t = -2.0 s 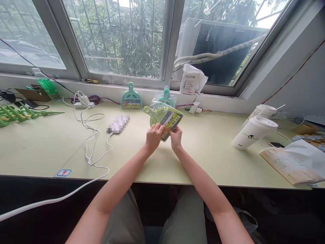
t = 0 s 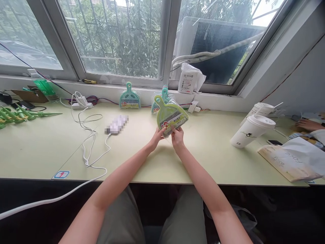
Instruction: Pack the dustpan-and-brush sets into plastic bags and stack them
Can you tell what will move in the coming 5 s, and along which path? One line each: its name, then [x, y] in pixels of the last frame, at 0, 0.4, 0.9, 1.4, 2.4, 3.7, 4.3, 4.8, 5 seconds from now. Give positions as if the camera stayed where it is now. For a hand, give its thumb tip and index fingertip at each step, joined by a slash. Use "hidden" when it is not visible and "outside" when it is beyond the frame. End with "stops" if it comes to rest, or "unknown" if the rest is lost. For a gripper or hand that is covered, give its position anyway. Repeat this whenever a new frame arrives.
bagged lime-green dustpan-and-brush set: [170, 116] [168, 118] [162, 118] [161, 120] [163, 124] [163, 118] [133, 105] [128, 100] [129, 99]
left hand: [167, 128]/[166, 124] [165, 128]/[162, 124] [159, 125]/[156, 121] [153, 126]/[155, 123] [160, 137]/[159, 125] [150, 125]/[150, 123] [126, 122]/[129, 120] [129, 123]/[133, 122] [128, 122]/[132, 121]
right hand: [172, 125]/[174, 123] [169, 126]/[171, 124] [174, 123]/[174, 124] [175, 125]/[175, 122] [174, 127]/[178, 119] [170, 127]/[173, 122] [144, 111]/[142, 107] [137, 106]/[138, 103] [137, 105]/[141, 102]

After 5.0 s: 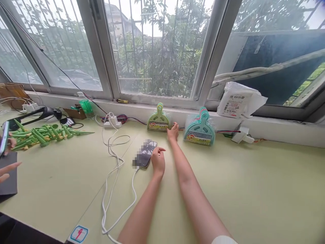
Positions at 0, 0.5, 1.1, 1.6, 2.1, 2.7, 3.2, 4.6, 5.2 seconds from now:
teal dustpan: [200, 131] [200, 131] [201, 130] [200, 140] [198, 171] [206, 169] [225, 165] [219, 192] [189, 172]
small teal hand brush: [201, 127] [201, 127] [199, 127] [198, 135] [191, 161] [196, 161] [214, 156] [202, 178] [237, 182]
colorful paper label strip: [198, 140] [198, 140] [198, 140] [199, 150] [203, 184] [218, 182] [236, 176] [315, 198] [315, 198]
clear plastic bag: [200, 131] [200, 131] [200, 130] [199, 140] [196, 171] [196, 166] [148, 142] [152, 152] [152, 152]
left hand: [160, 153]/[166, 151] [160, 151]/[165, 151] [162, 151]/[166, 151] [173, 149]/[168, 143] [187, 165]/[183, 157] [188, 166]/[186, 160] [146, 155]/[141, 142] [204, 173]/[203, 178] [177, 161]/[175, 163]
right hand: [168, 127]/[173, 123] [213, 135]/[217, 135] [211, 140]/[214, 141] [214, 149]/[214, 149] [205, 189]/[205, 194] [211, 177]/[214, 169] [226, 171]/[230, 168] [214, 174]/[210, 176] [241, 174]/[238, 173]

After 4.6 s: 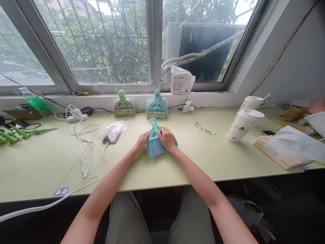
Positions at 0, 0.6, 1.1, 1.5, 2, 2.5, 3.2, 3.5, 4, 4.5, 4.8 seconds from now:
teal dustpan: [161, 141] [148, 139] [151, 140] [162, 141] [162, 141] [163, 140] [164, 138] [165, 137] [166, 138] [165, 137] [166, 140]
small teal hand brush: [155, 139] [179, 137] [174, 138] [160, 140] [160, 140] [161, 140] [162, 138] [163, 137] [164, 138] [162, 137] [164, 140]
left hand: [151, 132]/[153, 137] [138, 133]/[138, 135] [142, 136]/[140, 142] [150, 142]/[148, 135] [147, 139]/[152, 139] [149, 139]/[152, 139] [151, 139]/[155, 138] [151, 140]/[156, 137] [152, 139]/[157, 138] [151, 140]/[155, 139] [151, 140]/[155, 141]
right hand: [158, 132]/[158, 134] [178, 130]/[179, 130] [170, 132]/[172, 132] [157, 139]/[158, 138] [156, 139]/[158, 138] [157, 139]/[158, 138] [157, 138]/[158, 137] [158, 138]/[158, 136] [161, 138]/[160, 136] [158, 138]/[158, 137] [159, 140]/[159, 139]

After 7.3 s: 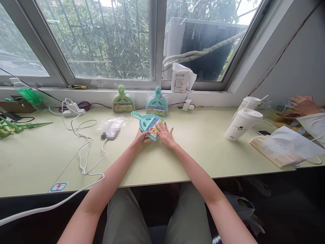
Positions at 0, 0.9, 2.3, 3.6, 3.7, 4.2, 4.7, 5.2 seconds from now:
teal dustpan: [150, 125] [152, 125] [160, 125] [155, 132] [156, 131] [154, 124] [155, 121] [159, 117]
small teal hand brush: [148, 123] [151, 123] [158, 124] [152, 132] [152, 131] [152, 122] [153, 118] [156, 114]
colorful paper label strip: [156, 129] [158, 129] [166, 127] [161, 133] [161, 132] [159, 127] [162, 124] [165, 121]
clear plastic bag: [113, 125] [113, 125] [113, 123] [131, 123] [131, 123] [138, 111] [135, 104] [131, 103]
left hand: [152, 132]/[148, 125] [153, 131]/[151, 124] [127, 130]/[129, 125] [133, 127]/[133, 128] [134, 127]/[134, 128] [144, 126]/[146, 124] [131, 120]/[127, 119] [128, 119]/[131, 115]
right hand: [157, 130]/[156, 124] [155, 132]/[154, 124] [165, 128]/[166, 125] [163, 133]/[163, 130] [163, 133]/[162, 130] [159, 129]/[160, 126] [161, 126]/[162, 124] [164, 123]/[166, 121]

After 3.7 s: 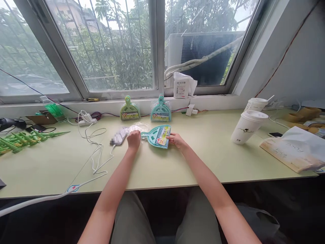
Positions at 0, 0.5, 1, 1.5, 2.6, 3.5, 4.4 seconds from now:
teal dustpan: [159, 136] [158, 129] [158, 126] [161, 122] [159, 124] [160, 123] [161, 121]
small teal hand brush: [156, 136] [155, 127] [156, 123] [159, 120] [157, 122] [158, 120] [159, 119]
colorful paper label strip: [164, 137] [161, 132] [163, 129] [166, 125] stops
clear plastic bag: [136, 129] [142, 117] [139, 112] [135, 111] [156, 122] [159, 123] [160, 123]
left hand: [139, 133]/[140, 134] [148, 131]/[150, 130] [136, 126]/[133, 125] [134, 126]/[137, 122] [154, 132]/[157, 128] [157, 132]/[156, 128] [156, 130]/[159, 128]
right hand: [166, 137]/[166, 135] [162, 134]/[164, 131] [164, 131]/[165, 129] [167, 128]/[168, 126] [164, 130]/[167, 128] [164, 131]/[169, 127] [166, 130]/[170, 127]

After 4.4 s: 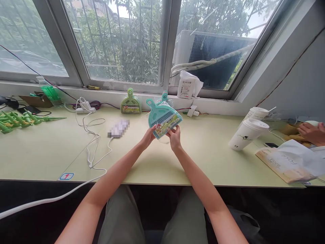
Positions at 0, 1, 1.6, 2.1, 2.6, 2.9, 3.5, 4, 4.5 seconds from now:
teal dustpan: [164, 118] [161, 124] [160, 124] [160, 124] [155, 126] [158, 129] [161, 129] [161, 124] [162, 126]
small teal hand brush: [162, 115] [159, 121] [159, 121] [158, 121] [154, 123] [157, 126] [160, 125] [161, 121] [162, 123]
colorful paper label strip: [167, 125] [164, 129] [163, 129] [163, 130] [158, 129] [160, 131] stops
clear plastic bag: [164, 119] [161, 124] [160, 124] [160, 125] [155, 127] [158, 130] [161, 129] [161, 125] [162, 126]
left hand: [158, 126]/[160, 124] [159, 133]/[155, 125] [158, 133]/[155, 125] [157, 133]/[153, 124] [150, 132]/[151, 129] [154, 134]/[155, 131] [155, 130]/[156, 127] [155, 132]/[153, 130] [151, 132]/[152, 131]
right hand: [167, 127]/[172, 125] [163, 132]/[166, 128] [162, 132]/[165, 128] [163, 132]/[165, 129] [171, 130]/[169, 128] [174, 127]/[172, 128] [171, 131]/[173, 126] [171, 129]/[172, 125] [169, 132]/[171, 131]

